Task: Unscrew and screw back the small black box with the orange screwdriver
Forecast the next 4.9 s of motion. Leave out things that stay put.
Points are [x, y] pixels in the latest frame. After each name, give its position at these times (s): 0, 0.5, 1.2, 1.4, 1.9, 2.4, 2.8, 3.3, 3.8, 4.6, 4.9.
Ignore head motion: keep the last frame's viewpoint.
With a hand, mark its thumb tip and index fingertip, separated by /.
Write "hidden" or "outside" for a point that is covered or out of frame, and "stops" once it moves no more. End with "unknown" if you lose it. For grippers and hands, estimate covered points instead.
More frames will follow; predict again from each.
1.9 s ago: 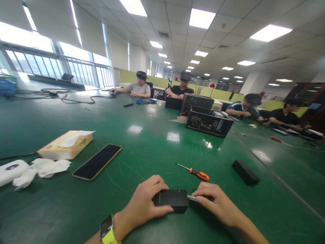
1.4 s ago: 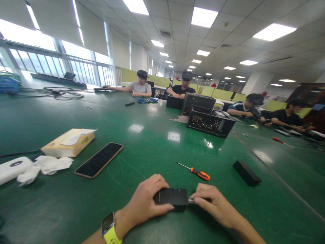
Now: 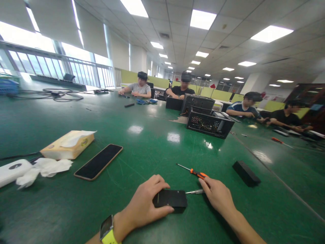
small black box: [171, 201] [171, 200] [226, 164] [228, 166] stops
small black box: [246, 174] [246, 174] [246, 174] [246, 174] [252, 163] [176, 202] [184, 201] [188, 195] [189, 186] [194, 209] [193, 212]
orange-handled screwdriver: [197, 174] [197, 174] [197, 174] [197, 174] [197, 174] [197, 174] [197, 174] [208, 163] [224, 164] [261, 188] [254, 195]
left hand: [171, 211]/[171, 192] [170, 208]/[171, 194] [165, 190]/[166, 181] [164, 189]/[166, 182] [165, 189]/[167, 182] [174, 219]/[173, 194] [178, 209]/[179, 195] [182, 209]/[182, 193] [182, 205]/[182, 189] stops
right hand: [200, 179]/[203, 189] [185, 198]/[184, 183] [225, 167]/[233, 168] [232, 166]/[240, 167] [243, 167]/[253, 167] [181, 219]/[178, 193] [199, 177]/[199, 165] [204, 172]/[202, 171] [222, 176]/[217, 177] [223, 165]/[222, 155] [220, 164]/[219, 155]

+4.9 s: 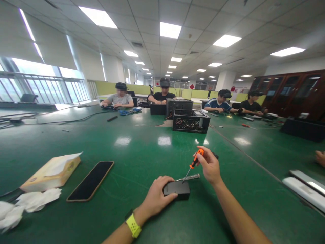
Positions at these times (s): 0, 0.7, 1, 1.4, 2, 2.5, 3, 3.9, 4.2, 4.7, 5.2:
small black box: [177, 190] [176, 195] [177, 199] [178, 200] [176, 198] [176, 195] [174, 190] [175, 183] stops
orange-handled screwdriver: [194, 163] [191, 166] [191, 166] [190, 164] [185, 172] [183, 168] [185, 167] [190, 163] [188, 163] [183, 167] [182, 166]
right hand: [198, 155]/[197, 148] [189, 158]/[192, 156] [193, 157]/[189, 154] [193, 158]/[188, 156] [185, 161]/[190, 158] [184, 164]/[186, 161] [187, 163]/[185, 161] [189, 162]/[187, 158] [188, 162]/[187, 158] [186, 164]/[188, 166] [184, 165]/[187, 167]

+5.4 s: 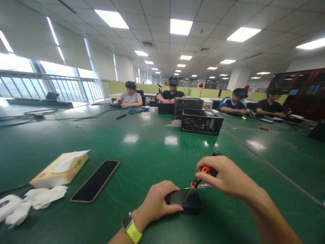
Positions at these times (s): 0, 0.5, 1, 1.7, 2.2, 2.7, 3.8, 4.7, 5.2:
orange-handled screwdriver: [198, 182] [196, 186] [200, 185] [197, 190] [196, 188] [206, 188] [202, 174] stops
clear-handled tester screwdriver: [201, 187] [201, 187] [201, 187] [201, 187] [201, 187] [201, 187] [201, 187] [202, 204] [205, 199]
left hand: [185, 212]/[181, 195] [185, 213]/[181, 194] [185, 212]/[180, 194] [186, 211]/[181, 194] [186, 212]/[181, 195] [185, 214]/[180, 195] [183, 208]/[179, 195] [185, 205]/[179, 195] [184, 205]/[178, 195]
right hand: [197, 176]/[199, 175] [201, 183]/[199, 180] [206, 181]/[203, 180] [196, 186]/[213, 188] [198, 184]/[206, 184] [213, 185]/[210, 180] [211, 175]/[209, 172] [213, 205]/[214, 207] [214, 201]/[219, 205]

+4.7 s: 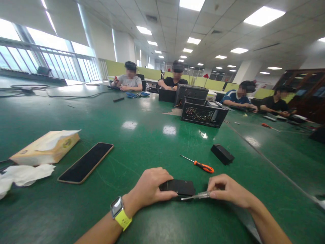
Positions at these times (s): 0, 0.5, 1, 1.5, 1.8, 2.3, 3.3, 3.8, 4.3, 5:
small black box: [222, 154] [222, 154] [222, 154] [222, 154] [222, 154] [222, 154] [218, 151] [178, 187] [176, 188] [177, 190]
small black box: [179, 188] [176, 192] [175, 191] [177, 195] [181, 194] [244, 152] [250, 160] stops
orange-handled screwdriver: [201, 165] [201, 165] [201, 165] [201, 165] [201, 165] [201, 165] [201, 165] [201, 165] [213, 164] [212, 168]
clear-handled tester screwdriver: [199, 196] [203, 193] [197, 195] [209, 196] [214, 180] stops
left hand: [180, 194]/[174, 183] [179, 194]/[173, 183] [178, 194]/[174, 181] [178, 199]/[175, 181] [178, 192]/[174, 173] [165, 171]/[168, 168] [167, 174]/[170, 167] [177, 196]/[175, 180] [176, 194]/[175, 179] [177, 194]/[177, 181]
right hand: [209, 196]/[210, 198] [210, 192]/[215, 196] [203, 199]/[207, 200] [203, 186]/[205, 184] [185, 202]/[184, 176] [245, 155]/[250, 158] [220, 155]/[224, 151] [187, 197]/[183, 177] [218, 159]/[214, 162] [218, 163]/[216, 162]

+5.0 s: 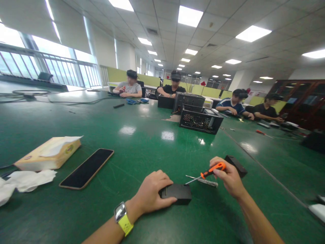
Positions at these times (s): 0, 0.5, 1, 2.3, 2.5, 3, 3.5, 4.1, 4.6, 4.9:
orange-handled screwdriver: [208, 173] [195, 169] [196, 168] [194, 173] [193, 173] [191, 174] [191, 174] [191, 176] [189, 178] [191, 180]
right hand: [213, 168]/[212, 167] [193, 165]/[191, 159] [197, 166]/[191, 158] [196, 166]/[197, 165] [194, 166]/[195, 165] [191, 167]/[191, 166] [191, 169]/[192, 166] [192, 174]/[190, 167] [193, 176]/[186, 169] [189, 180]/[185, 165]

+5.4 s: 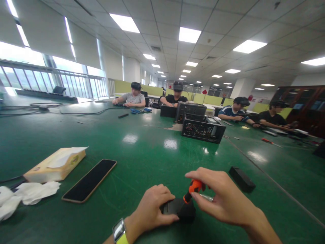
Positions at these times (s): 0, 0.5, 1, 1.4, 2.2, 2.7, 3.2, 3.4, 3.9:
orange-handled screwdriver: [190, 194] [193, 194] [195, 196] [196, 198] [198, 175] stops
clear-handled tester screwdriver: [206, 198] [206, 198] [206, 198] [206, 198] [206, 198] [206, 198] [206, 221] [204, 219] [209, 208]
left hand: [180, 221]/[177, 203] [180, 219]/[176, 204] [181, 218]/[177, 203] [182, 218]/[177, 203] [182, 222]/[176, 203] [178, 220]/[176, 203] [179, 217]/[175, 205] [178, 215]/[176, 203] [175, 204]/[175, 203]
right hand: [196, 194]/[185, 181] [195, 194]/[185, 175] [195, 197]/[186, 180] [194, 203]/[205, 196] [201, 178]/[200, 176] [207, 206]/[207, 201] [211, 219]/[210, 218] [209, 219]/[208, 218] [213, 210]/[213, 210]

